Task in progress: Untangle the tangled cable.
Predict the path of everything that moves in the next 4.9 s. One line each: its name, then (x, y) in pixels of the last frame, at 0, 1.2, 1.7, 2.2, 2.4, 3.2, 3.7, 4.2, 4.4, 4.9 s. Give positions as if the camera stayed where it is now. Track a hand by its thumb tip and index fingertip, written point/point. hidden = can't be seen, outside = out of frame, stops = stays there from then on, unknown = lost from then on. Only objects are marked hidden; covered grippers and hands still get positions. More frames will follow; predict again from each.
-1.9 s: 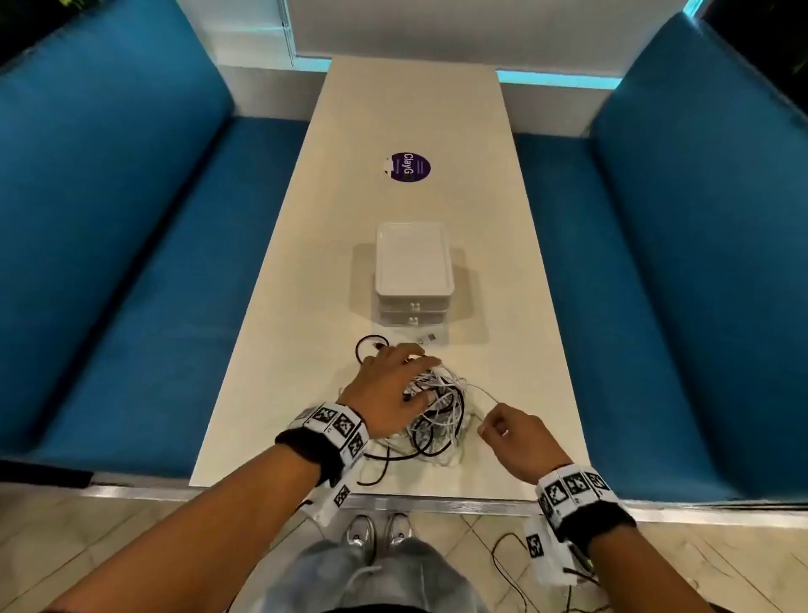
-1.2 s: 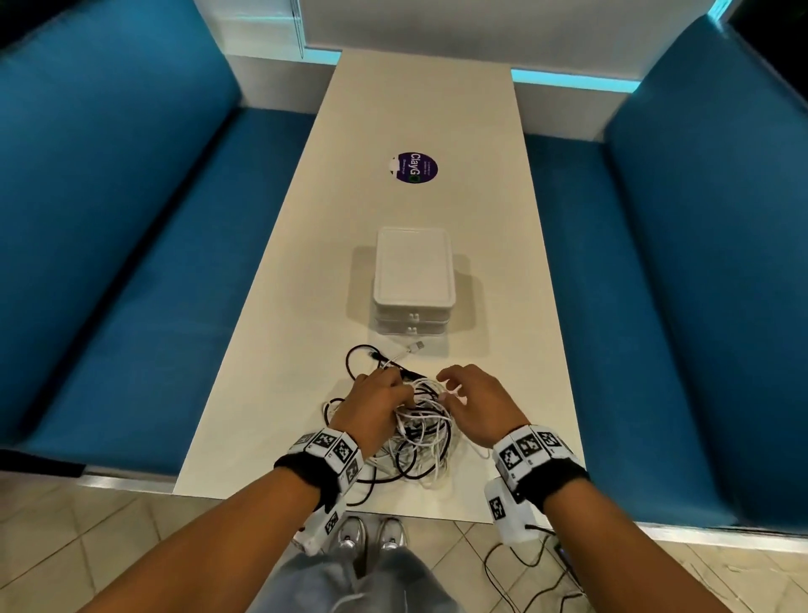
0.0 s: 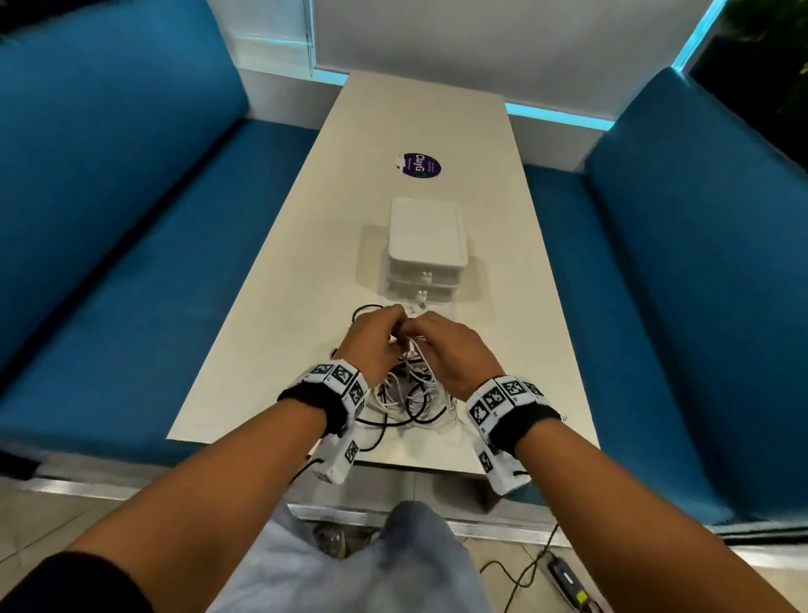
tangle of black and white cables: (404, 382) (421, 388) (417, 388) (412, 385) (407, 382) (368, 371) (354, 368) (343, 365) (338, 363) (325, 363)
thin white cable: (414, 344) (449, 337) (448, 328) (460, 345) (452, 328) (478, 367) (466, 371) (448, 355) (450, 359) (448, 361)
left hand: (397, 346)/(402, 339) (443, 347)/(442, 331) (441, 339)/(432, 339) (421, 359)/(437, 338) (420, 360)/(435, 343) (439, 358)/(460, 335) (441, 377)/(438, 368) (425, 363)/(430, 371) (419, 368)/(432, 355) (423, 365)/(415, 360)
right hand: (414, 346)/(400, 336) (447, 333)/(436, 328) (452, 321)/(444, 324) (459, 318)/(453, 325) (450, 317)/(443, 328) (492, 319)/(480, 329) (475, 342)/(475, 351) (461, 368)/(457, 361) (452, 363)/(454, 364) (471, 355)/(472, 356)

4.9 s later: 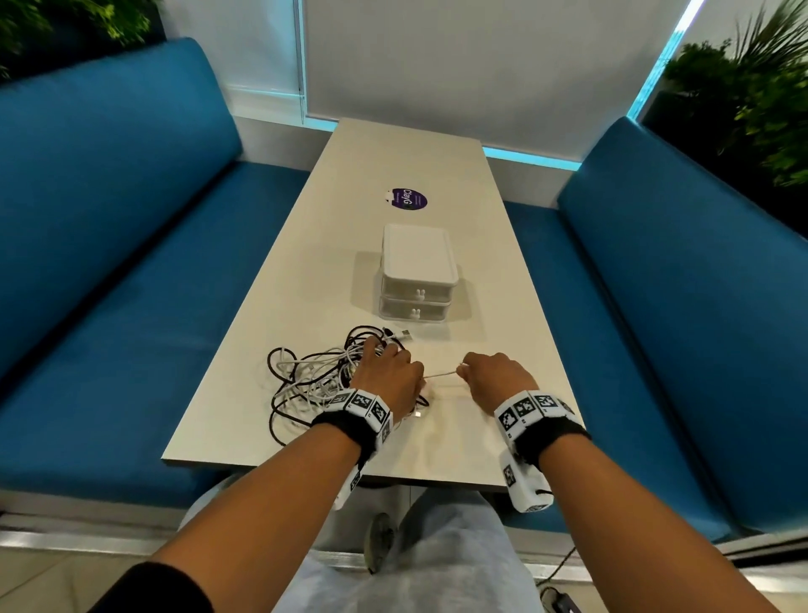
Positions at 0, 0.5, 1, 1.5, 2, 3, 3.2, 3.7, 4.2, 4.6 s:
tangle of black and white cables: (323, 379) (324, 378) (326, 375) (328, 374) (327, 367) (327, 366) (326, 361) stops
thin white cable: (444, 374) (440, 369) (458, 379) (476, 353) (467, 376) (479, 354) (491, 382) (482, 359) (510, 367) (478, 354)
left hand: (420, 377)/(411, 375) (412, 381)/(423, 375) (415, 385)/(408, 387) (413, 380)/(420, 382) (411, 380)/(403, 381) (421, 390)/(412, 387) (413, 391)/(407, 389) (421, 388)/(413, 389) (418, 391)/(408, 395) (412, 392)/(407, 396)
right hand: (466, 366)/(466, 368) (441, 375)/(436, 364) (484, 369)/(482, 372) (432, 378)/(434, 381) (481, 370)/(481, 368) (466, 382)/(464, 387) (510, 379)/(509, 382) (435, 382)/(441, 393) (492, 376)/(493, 383) (460, 373)/(463, 341)

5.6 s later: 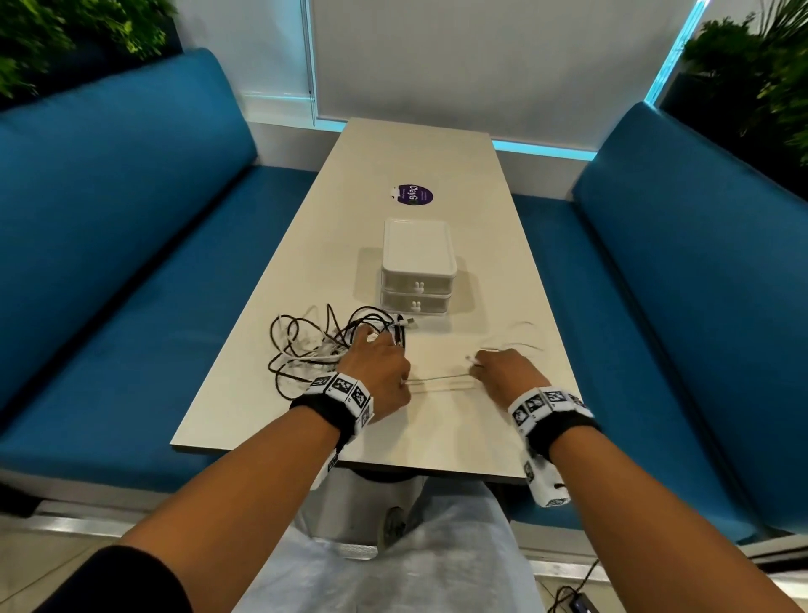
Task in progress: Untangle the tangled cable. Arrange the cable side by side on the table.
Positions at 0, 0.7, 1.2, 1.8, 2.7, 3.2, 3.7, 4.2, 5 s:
thin white cable: (499, 350) (482, 341) (502, 340) (563, 350) (541, 392) (543, 388) (552, 390) (560, 391) (561, 389)
black cable: hidden hidden hidden hidden (388, 388) (428, 373) (424, 364) (431, 380) (434, 385)
left hand: (402, 387)/(391, 387) (398, 383)/(410, 377) (400, 384)/(392, 386) (386, 392)/(393, 376) (393, 370)/(391, 364) (394, 377)/(402, 379) (409, 379)/(413, 376) (414, 391)/(418, 391) (392, 381)/(404, 383)
right hand: (477, 368)/(481, 372) (420, 377)/(425, 385) (454, 375)/(456, 374) (520, 378)/(515, 382) (456, 367)/(460, 376) (453, 359)/(455, 373) (424, 369)/(432, 379) (432, 377)/(440, 387) (447, 362)/(444, 371)

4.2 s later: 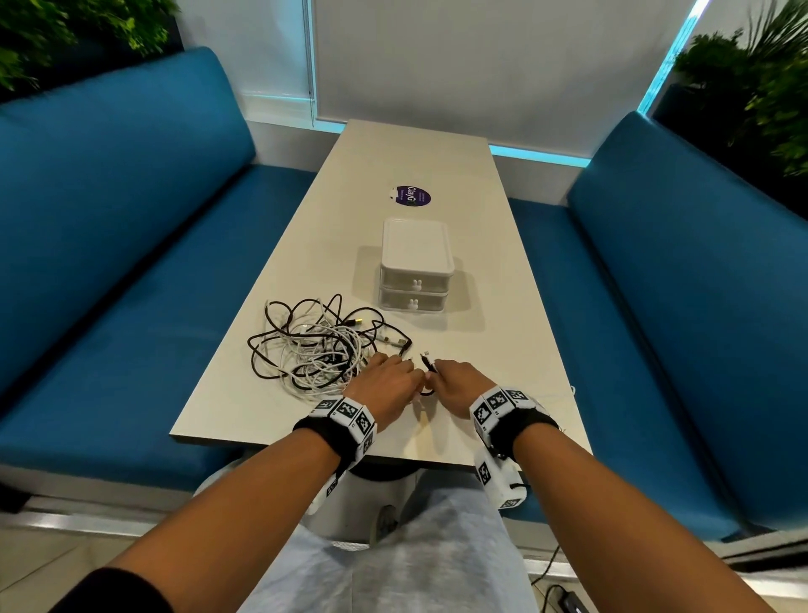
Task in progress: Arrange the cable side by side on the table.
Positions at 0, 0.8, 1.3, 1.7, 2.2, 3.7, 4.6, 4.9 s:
tangle of black and white cables: (312, 346) (322, 345) (322, 346) (320, 344) (324, 347) (333, 353) (328, 357) (325, 359)
thin white cable: (553, 387) (553, 385) (553, 390) (558, 386) (558, 387) (548, 391) (571, 397) (557, 399)
black cable: (428, 375) (430, 379) (421, 376) (426, 378) (439, 397) (453, 376) (458, 385) (472, 372)
left hand: (411, 385)/(415, 386) (390, 376)/(401, 378) (397, 378)/(408, 366) (381, 376)/(395, 373) (385, 374)/(397, 377) (397, 370)/(402, 370) (400, 371)/(394, 375) (400, 376)/(394, 380)
right hand: (428, 373)/(436, 382) (444, 357)/(441, 366) (419, 364)/(427, 372) (444, 374)/(450, 370) (456, 360)/(459, 354) (415, 371)/(420, 372) (480, 352)/(483, 355) (437, 358)/(441, 367)

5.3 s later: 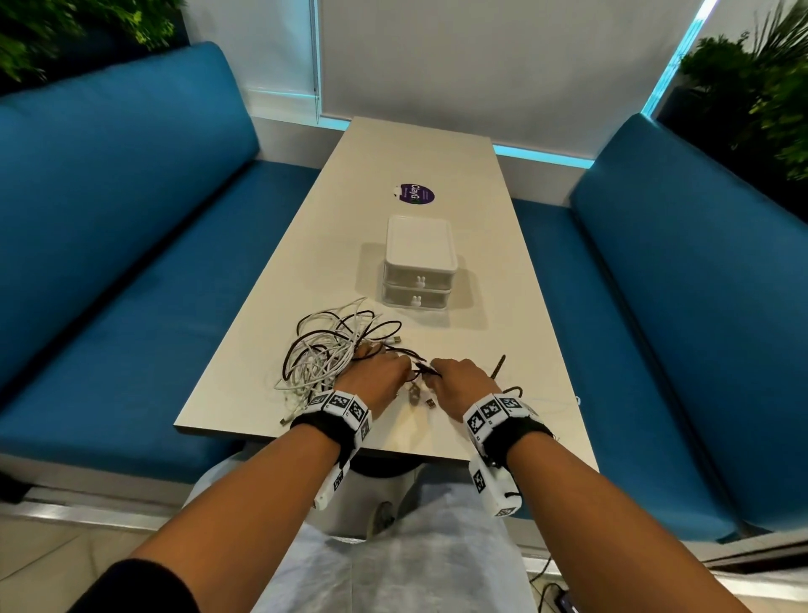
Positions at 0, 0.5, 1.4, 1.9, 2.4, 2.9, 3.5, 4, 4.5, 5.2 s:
tangle of black and white cables: (328, 354) (333, 352) (332, 349) (338, 349) (345, 349) stops
thin white cable: (559, 399) (575, 398) (566, 392) (569, 387) (574, 390) (560, 395) (558, 396) (570, 380) (558, 387) (571, 389)
black cable: (492, 377) (476, 363) (475, 360) (481, 357) (481, 367) (474, 348) (478, 349) (472, 351) (482, 350) (472, 352)
left hand: (405, 373)/(401, 376) (392, 377)/(407, 373) (404, 360)/(399, 362) (386, 383)/(408, 368) (366, 368)/(380, 367) (397, 351)/(399, 351) (398, 356)/(400, 359) (378, 357)/(394, 356) (391, 354)/(397, 351) (381, 354)/(385, 364)
right hand: (428, 377)/(433, 384) (507, 369)/(506, 370) (442, 360)/(449, 366) (459, 358)/(466, 360) (503, 371)/(505, 371) (425, 361)/(428, 367) (422, 361)/(428, 370) (477, 357)/(483, 362) (419, 351)/(426, 362) (487, 350)/(492, 361)

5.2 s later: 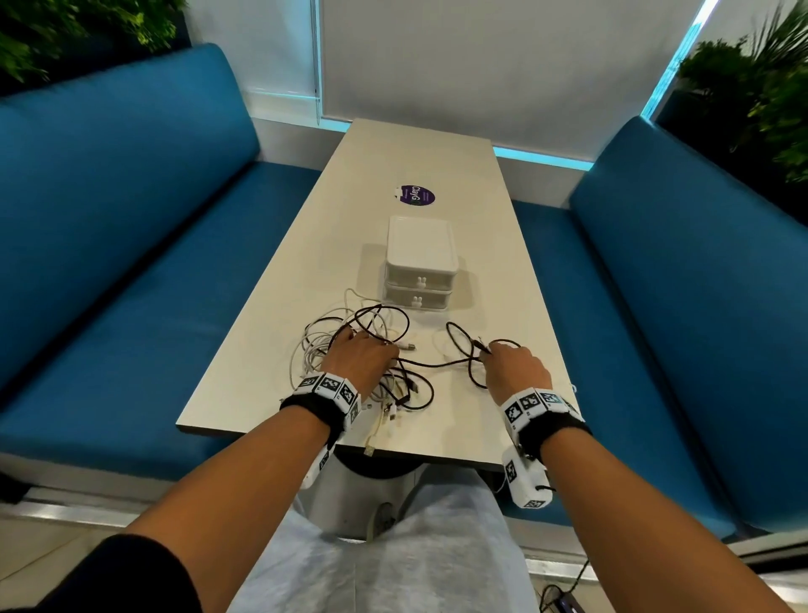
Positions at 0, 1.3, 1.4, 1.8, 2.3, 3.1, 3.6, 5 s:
tangle of black and white cables: (351, 351) (346, 348) (347, 349) (349, 349) (350, 346) (334, 344) (334, 344) (343, 349)
thin white cable: (571, 389) (571, 388) (570, 392) (577, 396) (495, 359) (459, 351) (434, 346) (502, 338)
black cable: (472, 353) (480, 359) (481, 356) (508, 356) (543, 375) (536, 387) (509, 371) (476, 385)
left hand: (382, 354)/(386, 364) (379, 355)/(380, 353) (373, 362)/(378, 356) (374, 358)/(389, 354) (372, 384)/(385, 379) (374, 363)/(378, 357) (402, 384)/(411, 363) (396, 366)/(398, 370)
right hand: (488, 350)/(492, 362) (501, 349)/(502, 347) (486, 355)/(476, 330) (515, 383)/(513, 378) (505, 372)/(502, 375) (383, 406)/(414, 403) (424, 377)/(431, 380) (510, 353)/(509, 354)

